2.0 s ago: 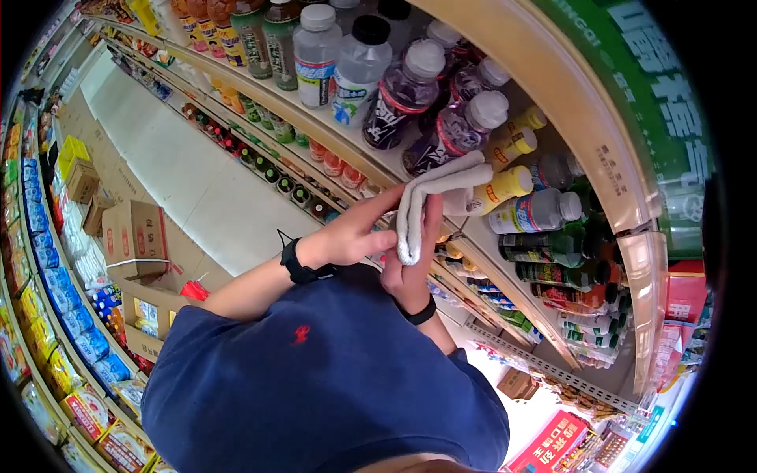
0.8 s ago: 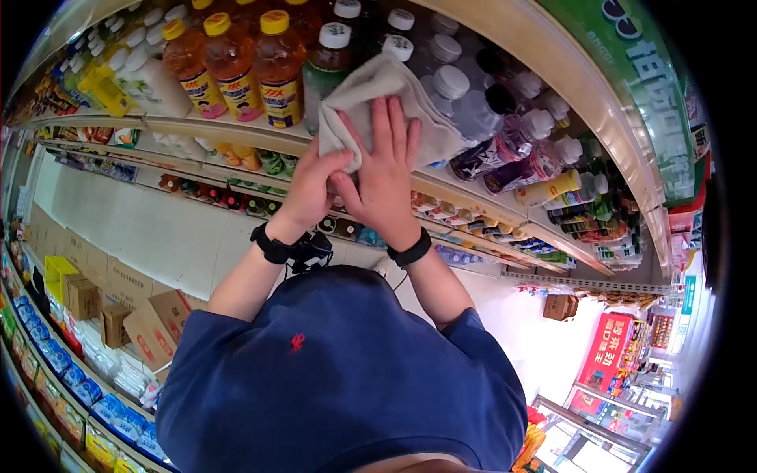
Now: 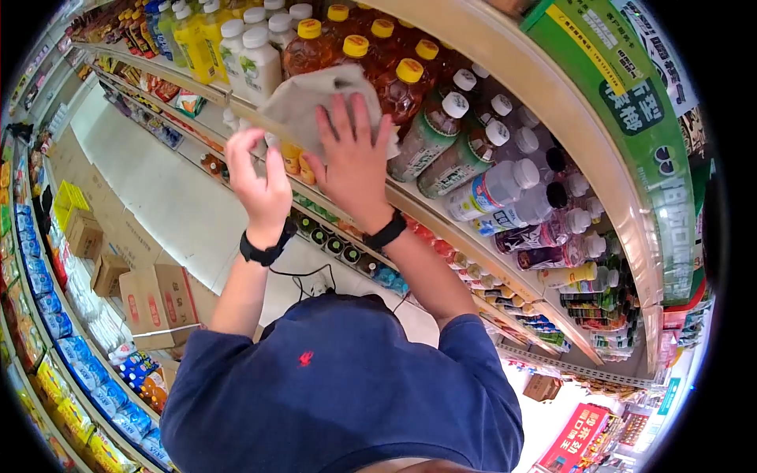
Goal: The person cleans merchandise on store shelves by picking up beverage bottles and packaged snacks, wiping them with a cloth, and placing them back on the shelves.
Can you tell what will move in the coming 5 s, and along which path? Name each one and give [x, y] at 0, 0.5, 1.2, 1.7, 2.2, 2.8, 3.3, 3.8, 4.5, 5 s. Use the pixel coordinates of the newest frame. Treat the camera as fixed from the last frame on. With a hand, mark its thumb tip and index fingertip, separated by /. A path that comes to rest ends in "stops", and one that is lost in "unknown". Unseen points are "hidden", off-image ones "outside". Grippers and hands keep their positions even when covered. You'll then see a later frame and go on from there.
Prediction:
light gray cleaning cloth: [322, 104] [323, 93] [307, 88] [276, 95] [246, 85] [226, 82] [182, 33] [188, 42] [187, 70] [204, 70]
left hand: [277, 147]/[270, 132] [307, 136]/[305, 104] [282, 135]/[289, 94] [250, 137]/[252, 100] [232, 121]/[228, 88] [218, 117]/[212, 89] [176, 67]/[171, 43] [182, 69]/[182, 46] [179, 99]/[181, 77] [194, 100]/[200, 80]
right hand: [311, 158]/[325, 113] [321, 153]/[332, 110] [264, 134]/[306, 97] [230, 135]/[262, 104] [210, 127]/[232, 98] [201, 119]/[223, 94] [157, 66]/[187, 40] [162, 69]/[189, 45] [158, 98]/[180, 73] [174, 99]/[198, 73]

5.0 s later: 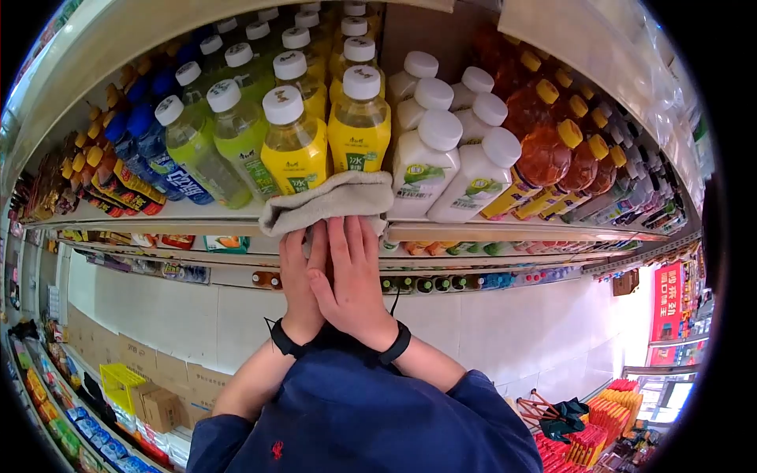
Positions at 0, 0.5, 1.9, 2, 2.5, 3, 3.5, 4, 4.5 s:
light gray cleaning cloth: [328, 205] [328, 198] [304, 254] [291, 270] [312, 271] [335, 253] [340, 272] [260, 208] [229, 200]
yellow drink bottle with white cap: [295, 147] [295, 147] [295, 147] [295, 147] [297, 155] [342, 163] [355, 172] stops
left hand: [334, 255]/[322, 221] [334, 246]/[323, 212] [283, 278]/[278, 256] [256, 283]/[256, 257] [289, 263]/[286, 195] [330, 261]/[312, 195] [313, 275]/[303, 208] [238, 256]/[236, 201] [186, 251]/[192, 216]
right hand: [311, 274]/[336, 216] [312, 259]/[341, 199] [315, 297]/[315, 260] [317, 276]/[324, 241] [312, 208]/[339, 164] [331, 236]/[372, 180] [353, 273]/[366, 232] [264, 277]/[246, 236] [229, 234]/[210, 205]

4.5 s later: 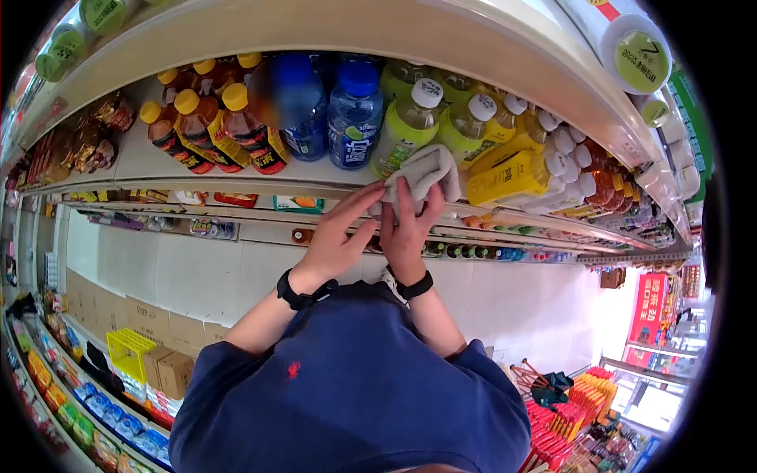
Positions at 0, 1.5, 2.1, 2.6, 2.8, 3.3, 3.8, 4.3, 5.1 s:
light gray cleaning cloth: [420, 180] [448, 166] [429, 179] [430, 180] [426, 200] [508, 273] [567, 283] [603, 274] [630, 248]
left hand: [370, 222]/[382, 189] [420, 223]/[424, 194] [406, 226]/[408, 204] [405, 231]/[405, 204] [405, 240]/[406, 221] [494, 270]/[498, 242] [564, 283]/[564, 274] [595, 278]/[599, 272] [622, 265]/[626, 252]
right hand: [389, 205]/[394, 180] [411, 216]/[429, 181] [405, 227]/[419, 194] [400, 230]/[417, 195] [406, 246]/[421, 214] [496, 303]/[517, 288] [558, 309]/[574, 298] [584, 276]/[605, 275] [620, 254]/[630, 244]

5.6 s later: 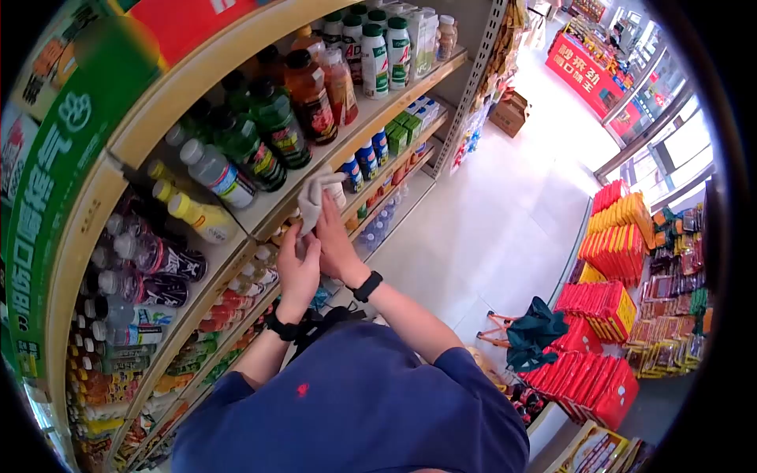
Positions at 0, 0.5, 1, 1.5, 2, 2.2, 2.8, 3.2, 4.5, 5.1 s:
light gray cleaning cloth: [317, 200] [373, 133] [440, 79] [531, 85] [539, 70] [538, 57] [543, 30] [525, 9] [528, 10] [524, 16]
left hand: [316, 240]/[306, 222] [380, 164]/[367, 148] [452, 97]/[443, 88] [534, 88]/[533, 87] [542, 73]/[541, 70] [543, 60]/[540, 57] [549, 35]/[546, 31] [532, 19]/[529, 13] [534, 20]/[525, 6] [530, 24]/[527, 20]
right hand: [308, 236]/[315, 195] [369, 163]/[368, 129] [439, 100]/[441, 78] [533, 95]/[528, 80] [542, 78]/[533, 66] [540, 66]/[534, 54] [539, 45]/[545, 28] [523, 21]/[525, 5] [526, 12]/[530, 2] [523, 17]/[524, 9]

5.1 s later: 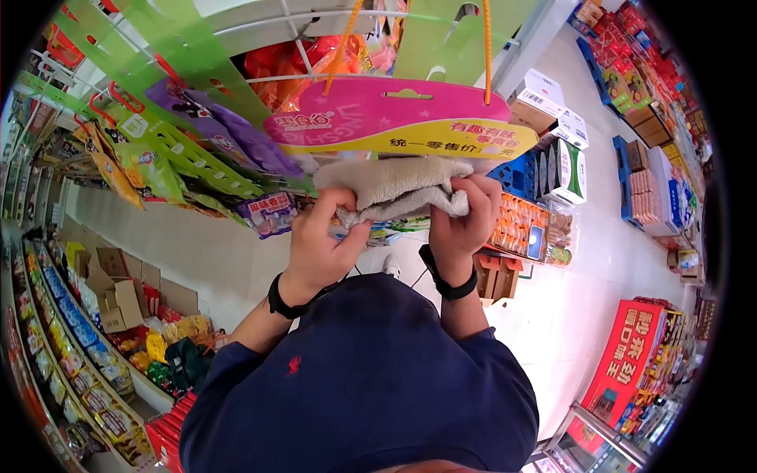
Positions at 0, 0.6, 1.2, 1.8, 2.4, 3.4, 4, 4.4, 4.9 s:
light gray cleaning cloth: [396, 189] [397, 186] [412, 195] [394, 200] [389, 234] [394, 170] [393, 211] [391, 227] [389, 181]
left hand: [363, 223]/[351, 204] [364, 213]/[353, 195] [362, 216]/[336, 189] [361, 221]/[357, 202] [356, 256]/[354, 245] [352, 201]/[344, 157] [369, 241]/[366, 222] [361, 251]/[359, 228] [366, 213]/[340, 168]
right hand: [435, 194]/[452, 179] [437, 193]/[455, 184] [456, 202]/[491, 197] [423, 214]/[425, 191] [405, 272]/[404, 250] [412, 192]/[426, 166] [405, 236]/[409, 218] [408, 255]/[414, 238] [402, 206]/[409, 188]

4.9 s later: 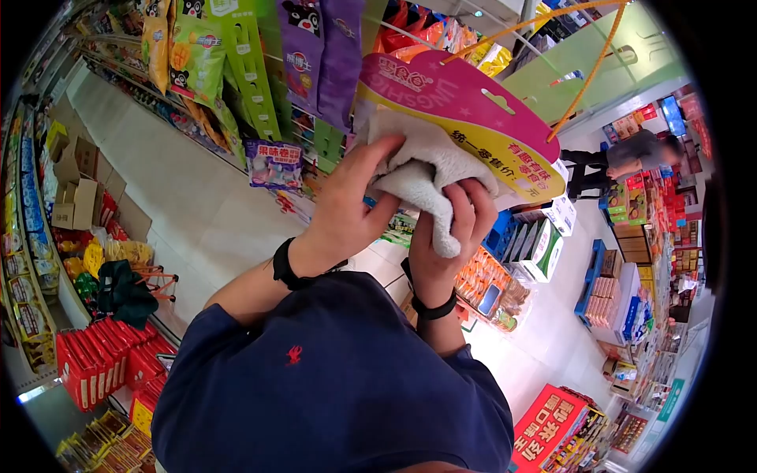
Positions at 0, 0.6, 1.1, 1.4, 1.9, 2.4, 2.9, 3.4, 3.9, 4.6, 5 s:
light gray cleaning cloth: [428, 171] [392, 233] [435, 179] [431, 174] [424, 175] [421, 176] [423, 177] [420, 179] [435, 178] [441, 173] [431, 173]
left hand: [392, 192]/[395, 139] [355, 230]/[359, 212] [403, 203]/[410, 154] [383, 213]/[391, 168] [144, 401]/[94, 241] [151, 284]/[177, 88] [168, 240]/[208, 69] [120, 302]/[113, 129] [387, 190]/[398, 157] [402, 187]/[429, 162] [396, 187]/[418, 171]
right hand: [424, 201]/[445, 184] [397, 252]/[414, 239] [414, 196]/[450, 182] [411, 190]/[442, 175] [415, 193]/[438, 172] [417, 185]/[448, 170] [410, 178]/[443, 170] [422, 189]/[444, 171] [436, 181]/[457, 164] [441, 181]/[476, 176] [413, 187]/[437, 185]

